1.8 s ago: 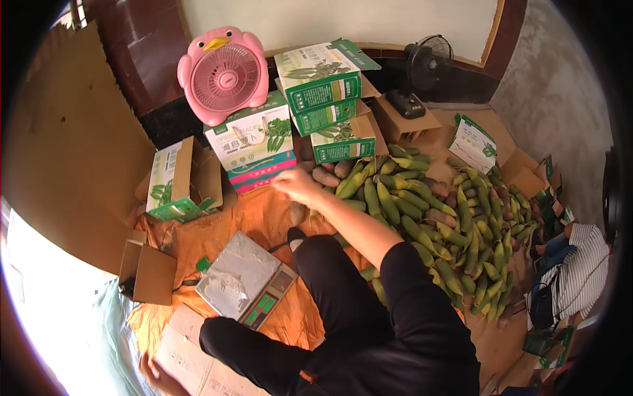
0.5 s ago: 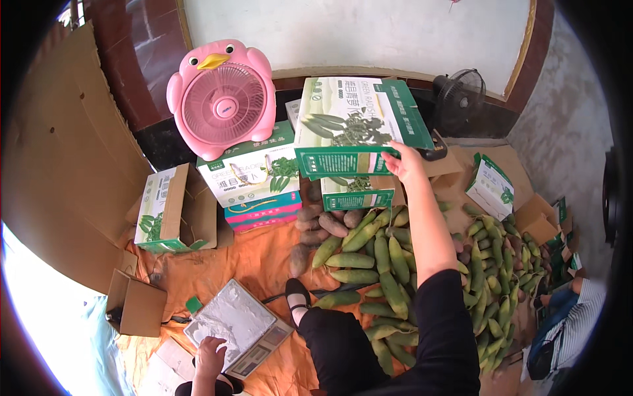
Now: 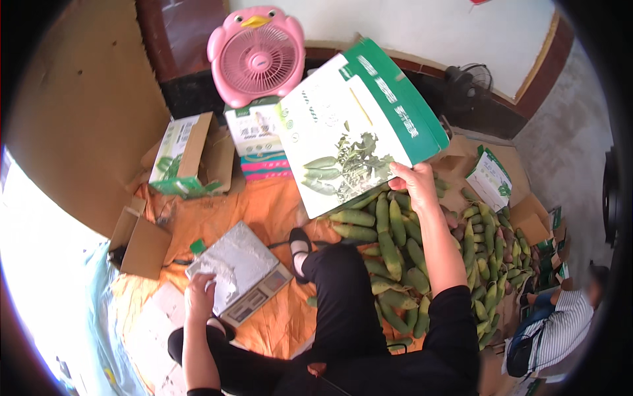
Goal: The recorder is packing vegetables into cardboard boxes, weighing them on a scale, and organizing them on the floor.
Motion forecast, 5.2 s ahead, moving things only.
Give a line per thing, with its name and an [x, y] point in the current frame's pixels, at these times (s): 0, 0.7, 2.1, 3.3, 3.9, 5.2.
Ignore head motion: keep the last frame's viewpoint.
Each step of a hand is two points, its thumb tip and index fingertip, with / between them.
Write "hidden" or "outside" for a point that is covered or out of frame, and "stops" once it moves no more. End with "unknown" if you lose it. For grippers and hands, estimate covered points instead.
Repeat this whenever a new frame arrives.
green and white cardboard radish box: [354, 129] [195, 267] [231, 260] [215, 266] [226, 253] [223, 257]
green radish: hidden hidden [366, 292] [342, 202] hidden hidden
green radish: hidden hidden hidden [394, 298] [394, 298] [381, 284]
left hand: [213, 285]/[213, 278] [135, 295]/[131, 285] [235, 313]/[226, 278] [225, 304]/[227, 267] [226, 297]/[227, 275] [224, 310]/[225, 270]
right hand: [392, 165]/[391, 163] [269, 255]/[266, 246] [386, 292]/[391, 292] [369, 205]/[367, 199] [199, 260]/[200, 261] [388, 297]/[388, 292]

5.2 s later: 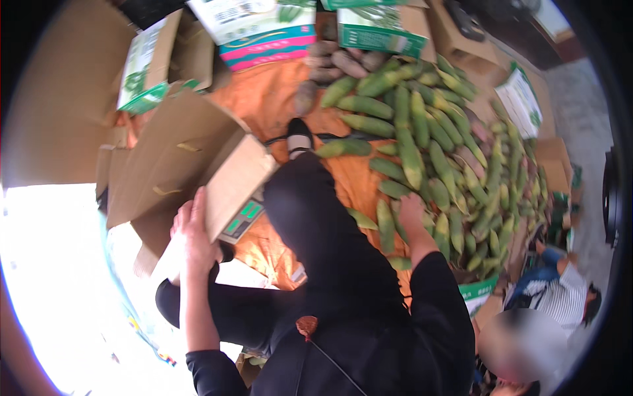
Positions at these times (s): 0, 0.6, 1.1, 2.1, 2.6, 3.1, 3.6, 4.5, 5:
green radish: [397, 190] [383, 150] [147, 153] [201, 185] [201, 185] [201, 185] [201, 185] hidden hidden
green radish: [343, 148] [343, 148] [343, 148] [343, 148] [354, 146] [361, 148] [369, 152] [172, 142] [206, 165]
left hand: [208, 240]/[200, 190] [223, 257]/[189, 207] [221, 256]/[194, 206] [208, 252]/[185, 203] [210, 256]/[184, 206] [215, 256]/[188, 208] [217, 255]/[190, 209] [216, 252]/[189, 204] [211, 251]/[188, 203]
right hand: [404, 207]/[404, 200] [393, 157]/[401, 134] [177, 162]/[153, 114] [297, 87]/[294, 77] [326, 156]/[322, 146] [334, 162]/[331, 160] [352, 173]/[341, 160] [179, 155]/[156, 131] [163, 176]/[156, 145]

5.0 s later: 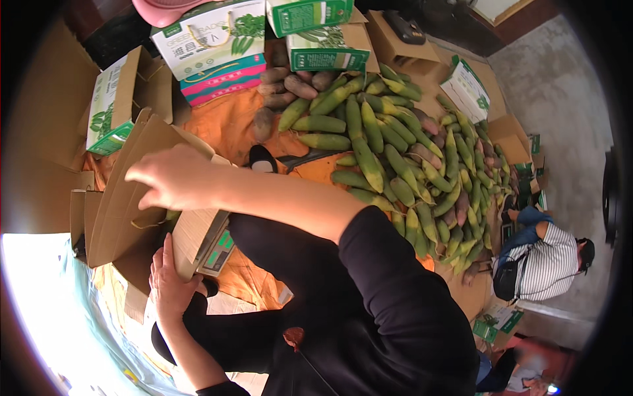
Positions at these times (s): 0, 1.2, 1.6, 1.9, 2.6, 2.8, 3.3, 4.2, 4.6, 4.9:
green and white cardboard radish box: [153, 213] [168, 206] [163, 207] [162, 212] [154, 227] [155, 209] [161, 206] [167, 203] [163, 210] [165, 213]
green radish: hidden [354, 232] [350, 232] [353, 226] [122, 189] [151, 223] [186, 202] stops
green radish: hidden hidden hidden hidden hidden hidden [404, 189] [374, 190] [372, 185] [374, 182]
right hand: [144, 208]/[134, 178] [354, 230]/[363, 221] [346, 238]/[355, 222] [348, 228]/[352, 211] [142, 206]/[118, 170] [162, 219]/[152, 205] [252, 165]/[249, 156] [364, 215]/[367, 206] [372, 202]/[384, 182] [372, 200]/[384, 181]

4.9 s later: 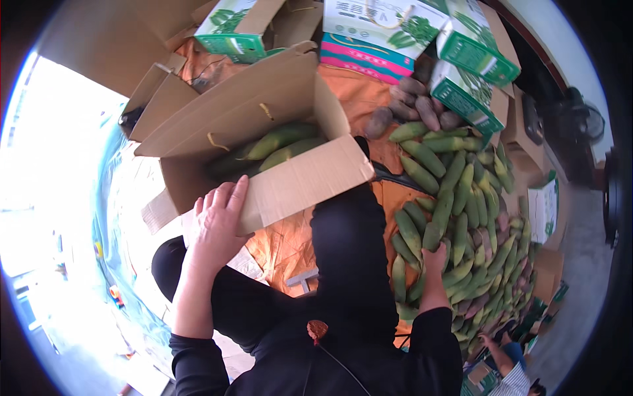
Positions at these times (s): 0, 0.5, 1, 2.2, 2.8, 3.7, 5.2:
green radish: [432, 236] [447, 153] [211, 163] [238, 159] stops
green radish: [408, 234] hidden hidden [407, 230] [407, 227] [399, 120] hidden
green radish: [380, 250] [380, 250] [380, 250] [380, 250] hidden hidden [356, 240]
left hand: [248, 234]/[243, 178] [251, 223]/[253, 194] [242, 223]/[250, 194] [260, 244]/[255, 180] [258, 244]/[258, 197] [257, 236]/[258, 197] [222, 203]/[216, 174]
right hand: [422, 250]/[441, 241] [441, 179]/[457, 154] [241, 168]/[224, 140] [408, 254]/[424, 245] [405, 246]/[420, 238] [421, 166]/[430, 133] [375, 257]/[379, 257]

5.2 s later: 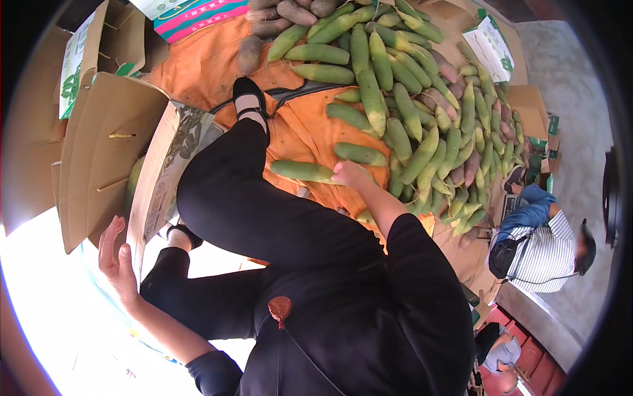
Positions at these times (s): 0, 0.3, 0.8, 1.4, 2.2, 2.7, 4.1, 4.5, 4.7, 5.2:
green and white cardboard radish box: [133, 163] [133, 163] [121, 161] [120, 183] [131, 163] [133, 166] [117, 179] [117, 180] [130, 174] [130, 174]
green radish: [305, 172] [303, 173] [314, 167] [251, 3] [134, 155] [134, 155] [134, 155] [134, 155] [133, 156] [155, 153]
green radish: hidden hidden hidden hidden hidden hidden [362, 114] [194, 10] [105, 109] [118, 111]
left hand: [127, 241]/[117, 218] [128, 240]/[119, 218] [157, 245]/[136, 214] [166, 257]/[135, 214] [144, 258]/[125, 216] [123, 238]/[117, 210] [144, 238]/[131, 211] [142, 231]/[133, 209] [122, 199]/[117, 177] [146, 183]/[141, 161]
right hand: [332, 177]/[338, 174] [331, 166]/[327, 186] [322, 157]/[323, 162] [220, 35]/outside [242, 102]/[242, 77] [376, 176]/[380, 170] [358, 130]/[363, 98] [170, 43]/outside [87, 140]/[65, 98] [102, 134]/[83, 102]

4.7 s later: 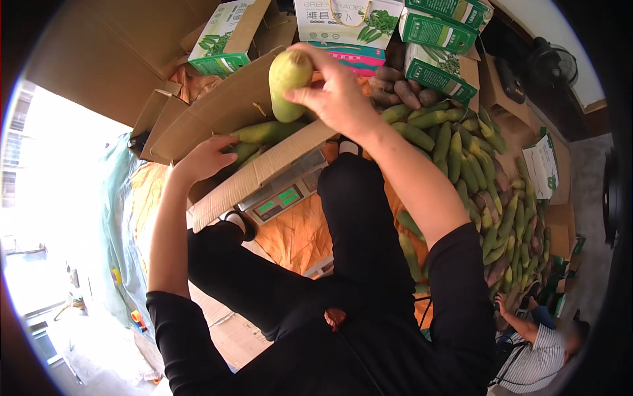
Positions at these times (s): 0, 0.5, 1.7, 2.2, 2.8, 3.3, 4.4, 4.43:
green and white cardboard radish box: [247, 139] [247, 139] [247, 139] [247, 139] [247, 139] [246, 139] [160, 281] [160, 290]
green radish: [265, 132] [271, 143] [263, 146] stops
green radish: [290, 84] [284, 92] [268, 122] stops
left hand: [234, 156]/[236, 139] [251, 161]/[252, 143] [168, 158]/[167, 149] [188, 158]/[184, 147] [172, 157]/[154, 139] [182, 126]/[180, 112] [122, 306]/[119, 306] [127, 313]/[124, 311]
right hand: [285, 92]/[289, 53] [278, 97]/[277, 65] [352, 77]/[349, 77] [337, 86]/[335, 83] [322, 97]/[324, 86] [302, 135]/[302, 135] [180, 293]/[183, 292] [185, 303]/[187, 301]

